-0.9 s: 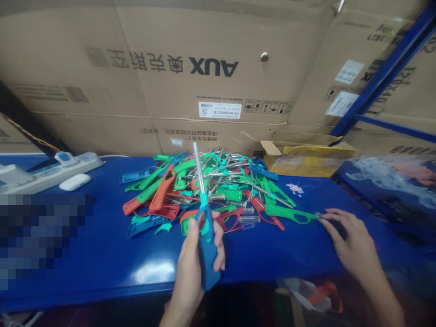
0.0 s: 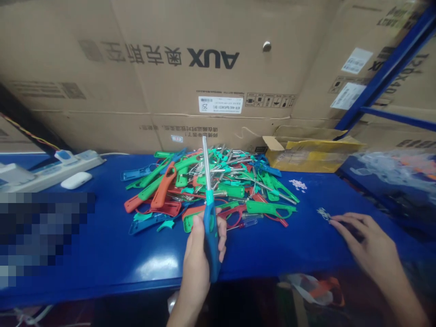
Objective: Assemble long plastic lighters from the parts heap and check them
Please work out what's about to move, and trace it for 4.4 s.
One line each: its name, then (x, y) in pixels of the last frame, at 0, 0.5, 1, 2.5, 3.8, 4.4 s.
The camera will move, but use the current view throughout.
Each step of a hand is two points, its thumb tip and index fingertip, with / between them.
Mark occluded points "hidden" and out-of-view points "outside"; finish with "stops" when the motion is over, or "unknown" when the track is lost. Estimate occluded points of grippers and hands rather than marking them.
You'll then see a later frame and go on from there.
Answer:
blue long lighter with metal nozzle: (211, 216) (205, 215) (202, 215) (182, 211) (182, 210) (181, 215)
left hand: (200, 214)/(220, 213) (197, 211)/(216, 211) (203, 210)/(208, 216) (201, 212)/(193, 199) (203, 211)/(202, 213) (189, 210)/(196, 215)

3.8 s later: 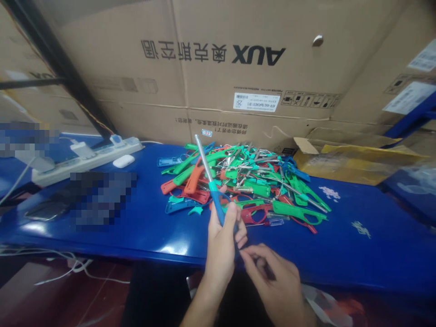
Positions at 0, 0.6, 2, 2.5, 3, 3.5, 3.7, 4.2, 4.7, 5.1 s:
screwdriver with clear and red handle: (266, 223) (266, 223) (271, 221) (321, 230) (276, 232) (276, 232) (276, 233) (275, 244) (270, 236) (270, 230)
tiny metal screw: hidden (238, 250) hidden (235, 247) (233, 242) (234, 243) (234, 243) (233, 243) (231, 242) hidden
left hand: (237, 201)/(233, 203) (224, 198)/(228, 204) (225, 197)/(232, 210) (226, 200)/(236, 206) (227, 199)/(234, 198) (229, 198)/(234, 198) (228, 198)/(234, 198) (226, 198)/(231, 203) stops
right hand: (246, 252)/(243, 258) (246, 257)/(239, 253) (279, 226)/(273, 219) (337, 234)/(339, 233) (291, 221)/(289, 218) (290, 222)/(288, 219) (288, 223)/(286, 220) (290, 236)/(292, 222) (292, 232)/(289, 209) (289, 228)/(286, 212)

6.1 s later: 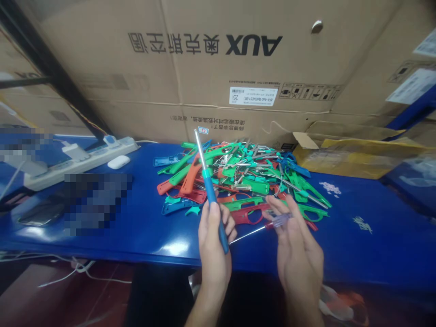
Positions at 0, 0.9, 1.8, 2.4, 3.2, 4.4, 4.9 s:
screwdriver with clear and red handle: (266, 226) (266, 231) (262, 230) (260, 230) (259, 231) (261, 233) (261, 229)
left hand: (216, 201)/(222, 215) (218, 204)/(224, 209) (210, 201)/(220, 197) (210, 200)/(220, 200) (207, 200)/(218, 201) (208, 200)/(217, 199) (213, 199)/(220, 200)
right hand: (289, 219)/(286, 200) (277, 219)/(280, 201) (280, 226)/(282, 203) (280, 224)/(277, 204) (278, 230)/(280, 206) (273, 227)/(275, 214) (279, 223)/(273, 210)

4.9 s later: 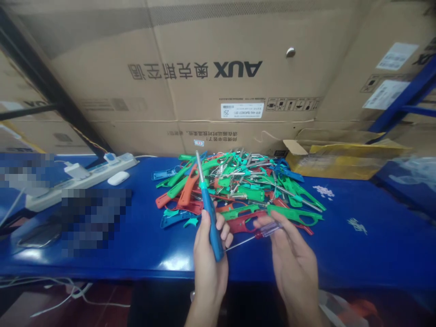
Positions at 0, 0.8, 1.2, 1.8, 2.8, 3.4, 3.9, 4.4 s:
blue long lighter with metal nozzle: (208, 207) (206, 207) (204, 207) (205, 208) (214, 209) (206, 217) (213, 219) (220, 210)
screwdriver with clear and red handle: (257, 236) (254, 240) (253, 242) (250, 237) (262, 272) (256, 286) (252, 306) (303, 245)
left hand: (209, 209)/(217, 209) (208, 208)/(215, 210) (207, 209)/(214, 207) (207, 210)/(216, 207) (217, 211)/(223, 220) (209, 226)/(218, 238) (218, 251)/(220, 231) (230, 241)/(210, 219)
right hand: (273, 229)/(268, 217) (269, 232)/(266, 215) (268, 234)/(260, 230) (265, 233)/(261, 216) (265, 279)/(264, 277) (257, 292)/(254, 293) (251, 312)/(244, 300) (312, 263)/(298, 249)

